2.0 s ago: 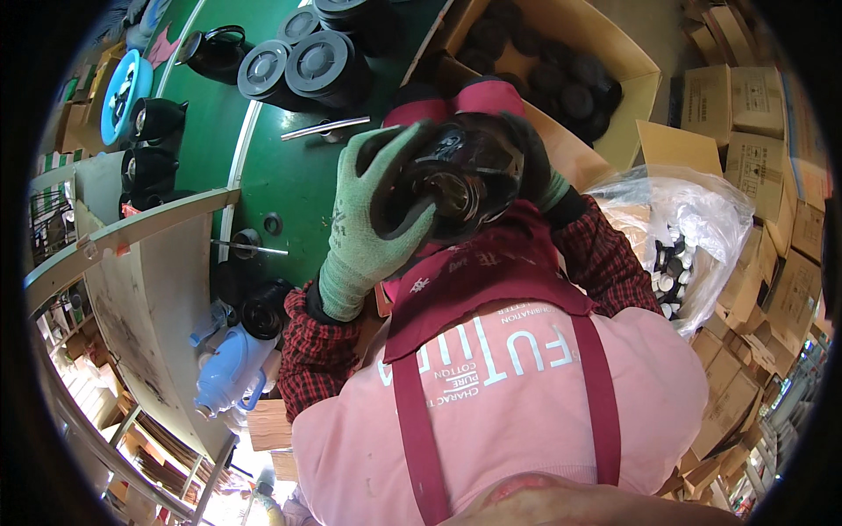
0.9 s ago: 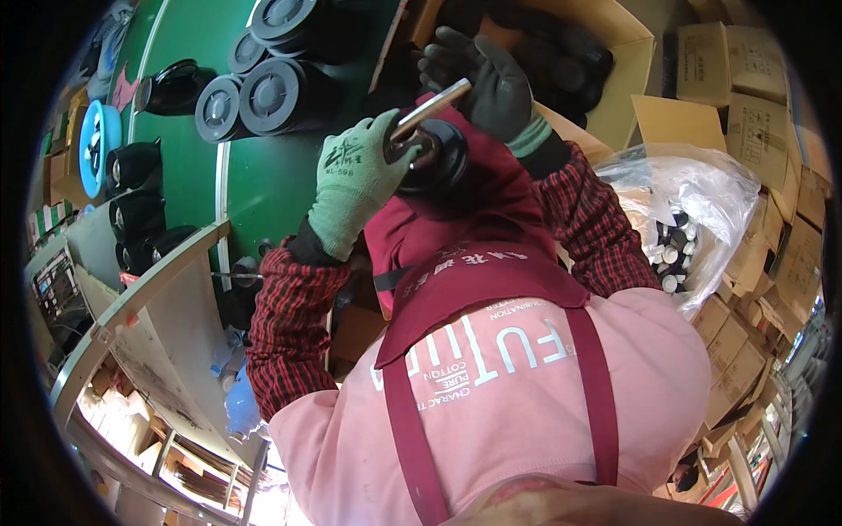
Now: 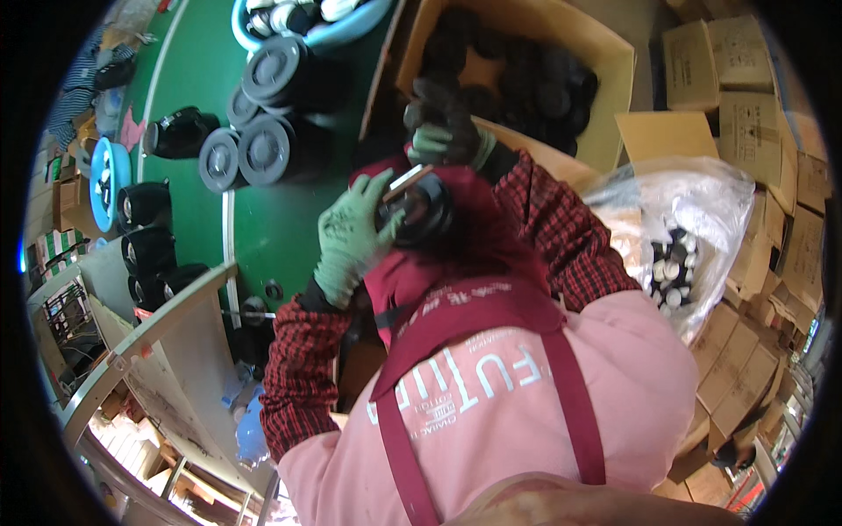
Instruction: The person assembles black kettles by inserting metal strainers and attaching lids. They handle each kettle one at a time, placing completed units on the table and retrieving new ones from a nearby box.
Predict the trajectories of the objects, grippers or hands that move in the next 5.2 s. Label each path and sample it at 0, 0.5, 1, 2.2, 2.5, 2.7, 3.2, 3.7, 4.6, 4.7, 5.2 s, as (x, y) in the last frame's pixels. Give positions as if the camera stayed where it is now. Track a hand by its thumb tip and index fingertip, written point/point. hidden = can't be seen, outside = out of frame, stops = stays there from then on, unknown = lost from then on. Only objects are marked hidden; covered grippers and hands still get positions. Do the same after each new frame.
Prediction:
black kettle: (424, 214) (424, 214) (424, 214) (424, 214) (424, 214) (424, 214) (424, 214) (428, 230) (269, 244) (275, 239) (279, 236)
metal T-handle wrench: (403, 191) (403, 207) (358, 214) (409, 217) (410, 214) (421, 217) (420, 207) (249, 138) (250, 147) stops
left hand: (398, 216)/(391, 175) (385, 120)/(388, 101) (350, 201)/(359, 198) (389, 228)/(404, 198) (400, 214)/(417, 192) (418, 204)/(423, 195) (425, 179)/(450, 158) (450, 268)/(420, 223) (267, 248)/(254, 238) (272, 241)/(252, 240) (267, 240)/(247, 239)
right hand: (429, 98)/(402, 116) (392, 267)/(382, 268) (339, 190)/(334, 183) (424, 227)/(435, 229) (430, 246)/(433, 248) (425, 242)/(442, 247) (430, 231)/(449, 242) (272, 159)/(286, 147) (320, 251)/(304, 242) (322, 130)/(307, 121) (355, 8)/outside

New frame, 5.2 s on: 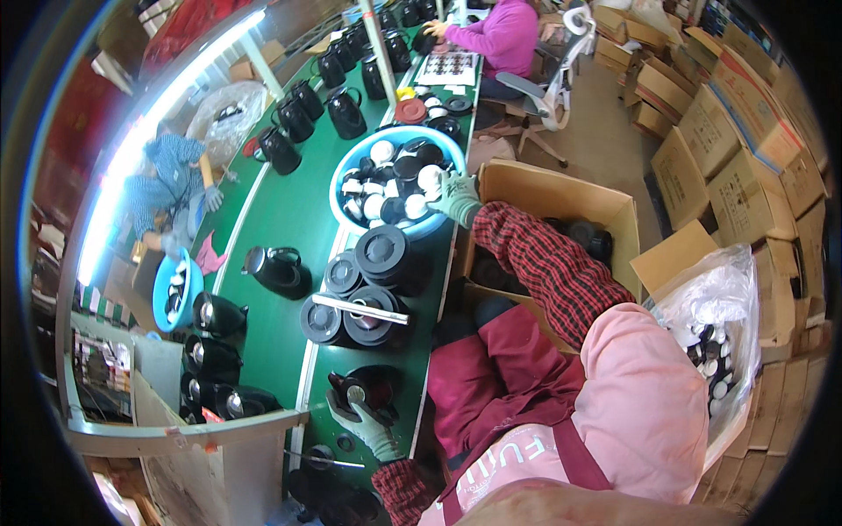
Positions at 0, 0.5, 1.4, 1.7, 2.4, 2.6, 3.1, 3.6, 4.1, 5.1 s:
black kettle: (367, 392) (382, 401) (363, 385) (360, 388) (363, 402) (363, 403) (378, 411) (259, 340) (265, 305) (265, 305)
black kettle: (250, 402) (250, 402) (250, 402) (250, 402) (250, 402) (250, 402) (250, 402) (250, 402) (234, 403) (412, 436)
black and white kettle lid: (433, 180) (412, 384) (340, 400) (345, 402) hidden hidden hidden (235, 342) (238, 297) (238, 297)
left hand: (351, 395)/(328, 392) (436, 397)/(368, 380) (359, 409)/(333, 362) (355, 398)/(337, 353) (367, 424)/(347, 380) (373, 424)/(333, 387) (381, 429)/(354, 389) (255, 350)/(224, 325) (256, 369)/(218, 365) (391, 466)/(396, 439)
right hand: (426, 206)/(444, 174) (415, 384)/(408, 374) (384, 423)/(386, 404) (384, 422)/(386, 402) (385, 409)/(376, 387) (383, 414)/(374, 391) (389, 394)/(371, 389) (451, 389)/(439, 380) (461, 377)/(452, 375) (443, 440)/(407, 421)

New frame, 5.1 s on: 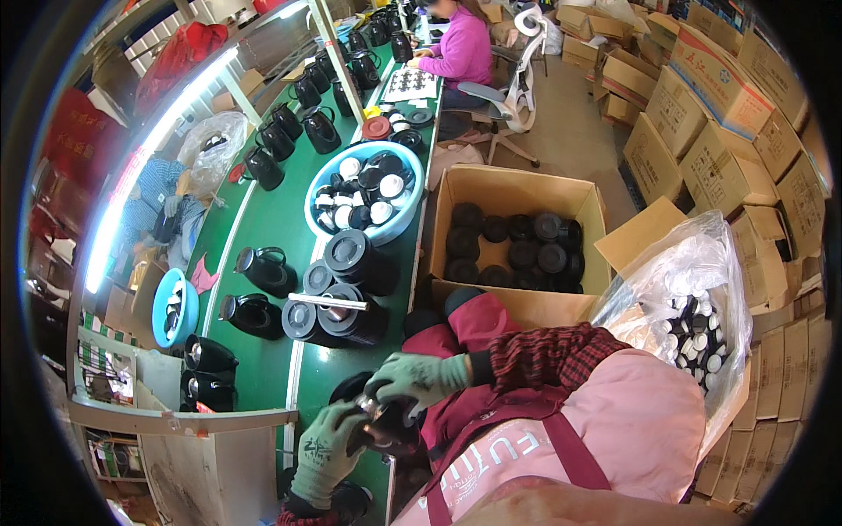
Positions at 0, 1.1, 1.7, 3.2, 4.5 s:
black kettle: (378, 413) (420, 404) (383, 412) (419, 396) (435, 389)
round black kettle base cap: (346, 251) (346, 251) (348, 248) (447, 339) (475, 342)
left hand: (364, 446)/(364, 416) (425, 428)/(406, 402) (401, 414)/(390, 392) (403, 443)/(392, 420) (412, 410)/(390, 376)
right hand: (414, 422)/(377, 402) (450, 371)/(426, 354) (339, 274)/(331, 234) (456, 363)/(421, 319) (461, 328)/(435, 320)

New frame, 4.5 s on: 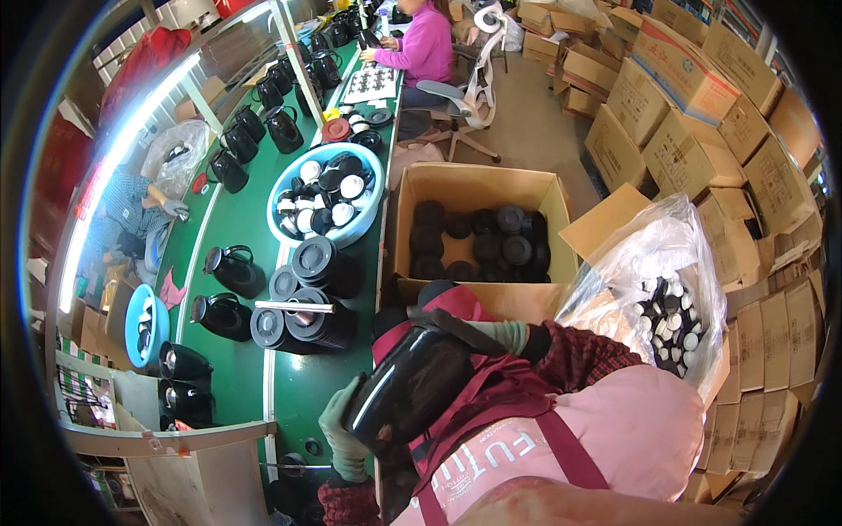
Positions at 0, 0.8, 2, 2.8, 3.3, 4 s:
black kettle: (408, 388) (407, 387) (405, 376) (422, 373) (431, 376) (435, 345)
round black kettle base cap: (445, 338) (444, 340) (450, 339) hidden hidden (423, 326)
left hand: (388, 411)/(362, 378) (372, 410)/(357, 387) (378, 394)/(366, 367) (447, 402)/(417, 381) (455, 399)/(417, 379) (448, 406)/(409, 369)
right hand: (430, 325)/(403, 319) (426, 327)/(416, 345) (435, 320)/(411, 320) (439, 368)/(418, 341) (442, 380)/(428, 352) (437, 333)/(418, 316)

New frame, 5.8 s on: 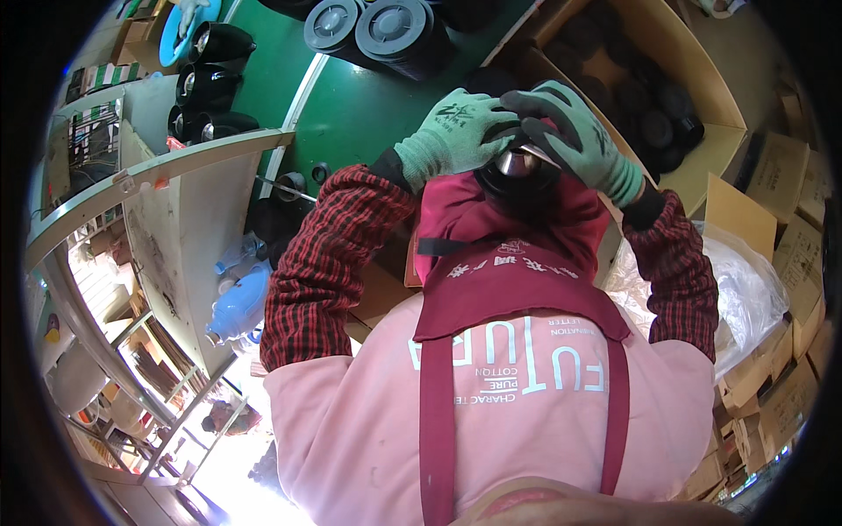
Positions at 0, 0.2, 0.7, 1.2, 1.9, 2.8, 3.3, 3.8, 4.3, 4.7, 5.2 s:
black kettle: (520, 181) (520, 181) (520, 181) (520, 181) (520, 181) (520, 181) (438, 158) (378, 114) (381, 132) (385, 127) (372, 130)
metal T-handle wrench: (521, 156) (521, 161) (485, 159) (457, 137) (466, 149) (493, 28) (372, 20) stops
black and white kettle lid: hidden hidden hidden hidden hidden hidden hidden hidden hidden outside (425, 127)
round black kettle base cap: (518, 172) (518, 172) (518, 172) (518, 172) (518, 172) (518, 172) (490, 188) hidden hidden hidden hidden
left hand: (505, 140)/(515, 121) (501, 153)/(515, 129) (474, 62)/(462, 38) (453, 136)/(451, 136) (454, 154)/(460, 128) (477, 166)/(448, 101) (409, 171)/(397, 138) (366, 134)/(370, 126) (357, 136)/(346, 123) (347, 133)/(342, 122) (422, 162)/(392, 101)
right hand: (526, 133)/(514, 93) (533, 161)/(514, 130) (465, 137)/(464, 87) (423, 109)/(420, 96) (455, 117)/(477, 119) (528, 43)/(536, 22) (377, 22)/outside (421, 149)/(394, 116) outside outside (434, 128)/(429, 119)

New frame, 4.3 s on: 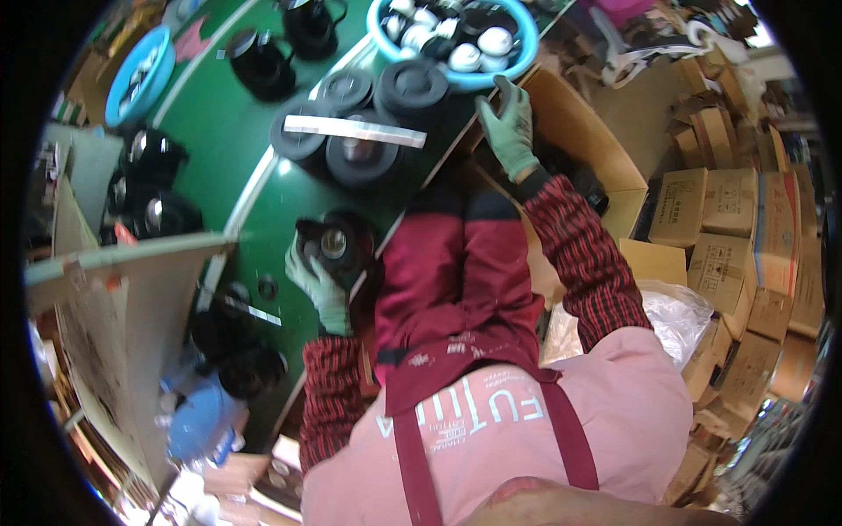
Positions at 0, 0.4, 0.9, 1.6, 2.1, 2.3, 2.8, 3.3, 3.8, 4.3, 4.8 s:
black kettle: (339, 247) (334, 241) (344, 246) (314, 222) (320, 222) (326, 229) (319, 226) (323, 233) (324, 242) (330, 250) (226, 115)
black and white kettle lid: hidden (452, 58) (381, 241) (299, 215) (301, 214) (304, 210) hidden hidden hidden hidden (196, 113)
left hand: (310, 250)/(297, 235) (298, 245)/(289, 232) (388, 279)/(364, 221) (329, 237)/(293, 200) (328, 250)/(304, 201) (325, 265)/(319, 202) (328, 257)/(314, 192) (331, 265)/(320, 213) (323, 277)/(315, 219) (313, 287)/(319, 225) (204, 126)/(212, 83)
right hand: (481, 104)/(491, 87) (438, 62)/(461, 45) (398, 247)/(387, 235) (322, 262)/(333, 220) (326, 263)/(337, 234) (325, 265)/(336, 236) (331, 263)/(341, 236) (343, 268)/(350, 241) (341, 267)/(343, 243) (361, 269)/(348, 238) (433, 260)/(427, 248)

